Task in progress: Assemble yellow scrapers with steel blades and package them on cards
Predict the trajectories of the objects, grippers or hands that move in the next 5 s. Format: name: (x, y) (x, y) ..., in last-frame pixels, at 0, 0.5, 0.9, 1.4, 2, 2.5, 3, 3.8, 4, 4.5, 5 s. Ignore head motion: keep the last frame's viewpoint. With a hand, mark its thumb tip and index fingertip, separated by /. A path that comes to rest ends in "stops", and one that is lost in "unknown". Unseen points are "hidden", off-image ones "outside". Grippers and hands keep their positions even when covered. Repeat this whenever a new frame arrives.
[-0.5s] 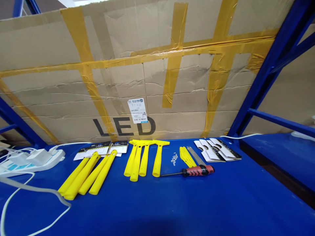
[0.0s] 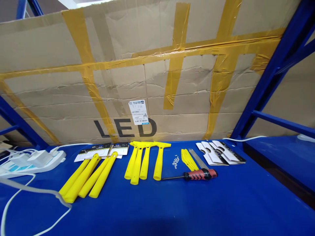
yellow scraper handle: (159, 159) (159, 159) (159, 159) (161, 157) (169, 150) (165, 152) (165, 153) (167, 157) stops
steel scraper blade: hidden hidden hidden hidden hidden hidden (196, 155) (196, 155) (196, 155) (196, 155) (200, 149)

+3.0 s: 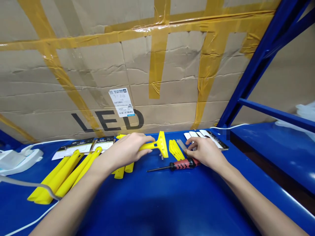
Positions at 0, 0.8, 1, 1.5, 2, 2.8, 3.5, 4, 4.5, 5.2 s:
steel scraper blade: (183, 146) (183, 146) (183, 146) (182, 145) (186, 139) (169, 151) (189, 141) (187, 143) (171, 148) (168, 150)
left hand: (152, 150)/(155, 142) (151, 155)/(155, 145) (151, 155)/(155, 145) (151, 154)/(155, 146) (149, 154)/(153, 146) (147, 155)/(151, 147) (145, 153)/(149, 146) (145, 154)/(150, 148) (148, 153)/(150, 147) (150, 155)/(153, 150)
right hand: (188, 150)/(186, 147) (186, 150)/(186, 149) (186, 150)/(186, 149) (189, 149)/(184, 145) (187, 142)/(185, 136) (167, 149)/(170, 145) (189, 138)/(187, 136) (188, 143)/(186, 140) (169, 150)/(173, 145) (164, 151)/(170, 147)

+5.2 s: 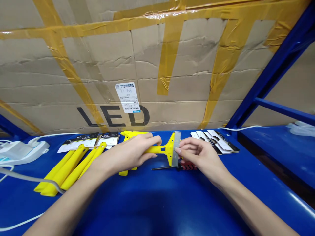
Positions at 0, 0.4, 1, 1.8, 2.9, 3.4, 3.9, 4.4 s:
yellow scraper handle: (158, 150) (158, 152) (152, 148) (153, 152) (152, 152) (152, 153) (157, 156) (158, 157)
steel scraper blade: (176, 149) (177, 153) (168, 147) (171, 152) (169, 152) (169, 154) (178, 158) (181, 159)
yellow clamp plate: hidden (182, 147) (182, 147) (184, 151) (195, 156) (181, 153) (171, 161) (175, 163)
left hand: (157, 154)/(160, 149) (157, 157)/(161, 152) (152, 153)/(154, 147) (154, 156)/(155, 150) (152, 156)/(153, 151) (151, 158)/(154, 152) (156, 161)/(159, 155) (159, 162)/(174, 158)
right hand: (173, 151)/(178, 147) (172, 153)/(177, 138) (189, 149)/(186, 145) (189, 149)/(187, 152) (185, 139)/(199, 151) (180, 148)/(181, 146) (169, 158)/(181, 158) (171, 157)/(173, 153)

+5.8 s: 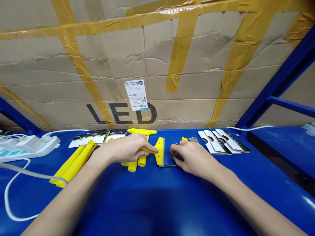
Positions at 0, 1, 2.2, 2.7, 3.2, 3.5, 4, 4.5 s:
yellow scraper handle: (147, 150) (149, 151) (147, 152) (149, 154) (153, 154) (153, 153) (161, 147) (165, 148)
steel scraper blade: (163, 152) (167, 148) (164, 154) (168, 158) (173, 159) (174, 159) (180, 149) (184, 150)
yellow clamp plate: (159, 152) (163, 150) (161, 154) (164, 157) (168, 156) (168, 156) (175, 148) (179, 149)
small silver screw: hidden (165, 156) (161, 158) (163, 163) (168, 160) (169, 159) (174, 156) hidden
small silver screw: hidden hidden (174, 150) (175, 148) (169, 146) (167, 147) (175, 138) (178, 138)
left hand: (147, 152)/(159, 155) (153, 154)/(163, 153) (148, 155)/(160, 156) (152, 157)/(163, 159) (155, 156)/(168, 159) (155, 156)/(167, 158) (158, 150)/(172, 151) (157, 156)/(182, 159)
right hand: (177, 156)/(175, 156) (169, 160)/(169, 166) (182, 153)/(179, 155) (179, 148)/(183, 151) (174, 149)/(172, 154) (178, 153)/(172, 156) (175, 145)/(180, 133) (178, 149)/(182, 129)

